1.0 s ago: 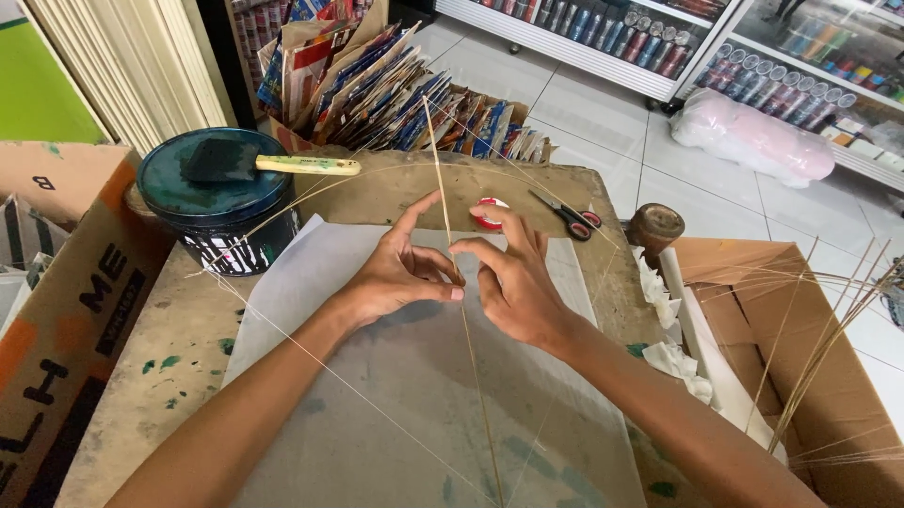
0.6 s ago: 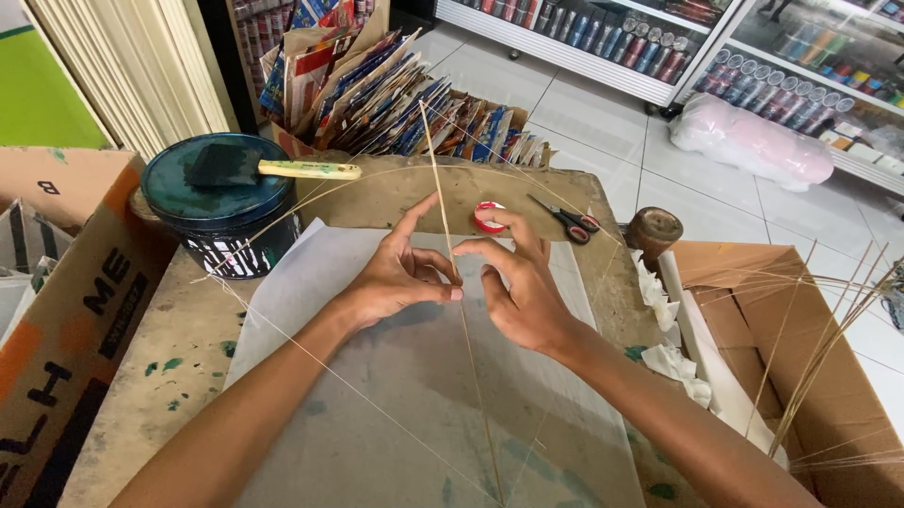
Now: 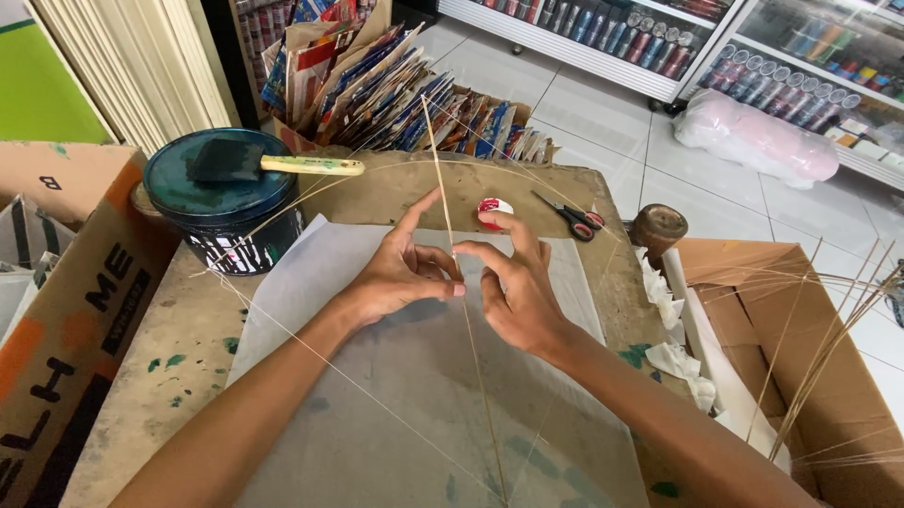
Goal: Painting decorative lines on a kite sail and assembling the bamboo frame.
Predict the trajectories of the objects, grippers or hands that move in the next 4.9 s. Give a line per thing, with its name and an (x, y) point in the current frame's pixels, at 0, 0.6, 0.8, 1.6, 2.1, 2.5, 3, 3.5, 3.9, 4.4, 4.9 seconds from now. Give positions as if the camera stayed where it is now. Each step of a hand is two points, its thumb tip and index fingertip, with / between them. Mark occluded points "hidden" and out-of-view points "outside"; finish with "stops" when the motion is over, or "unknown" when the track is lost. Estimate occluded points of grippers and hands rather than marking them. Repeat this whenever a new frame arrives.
right hand: (492, 273)/(454, 252) (487, 228)/(441, 214) (483, 222)/(443, 211) (501, 268)/(461, 256) (488, 246)/(449, 226) (501, 276)/(457, 265) (490, 229)/(442, 201) (498, 266)/(457, 262) (487, 239)/(442, 231) (500, 270)/(451, 261) (479, 347)/(514, 269)

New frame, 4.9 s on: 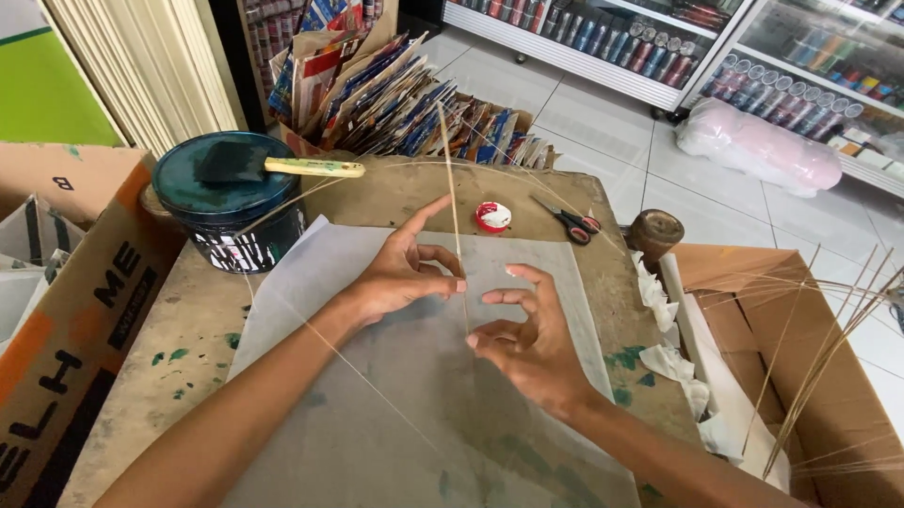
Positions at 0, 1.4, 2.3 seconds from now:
bamboo kite frame with string: (463, 292) (472, 310) (471, 310)
left hand: (465, 295)/(455, 198) (480, 333)/(472, 304) (478, 333)/(473, 309)
right hand: (475, 344)/(510, 268) (503, 295)/(471, 258) (512, 313)/(469, 285)

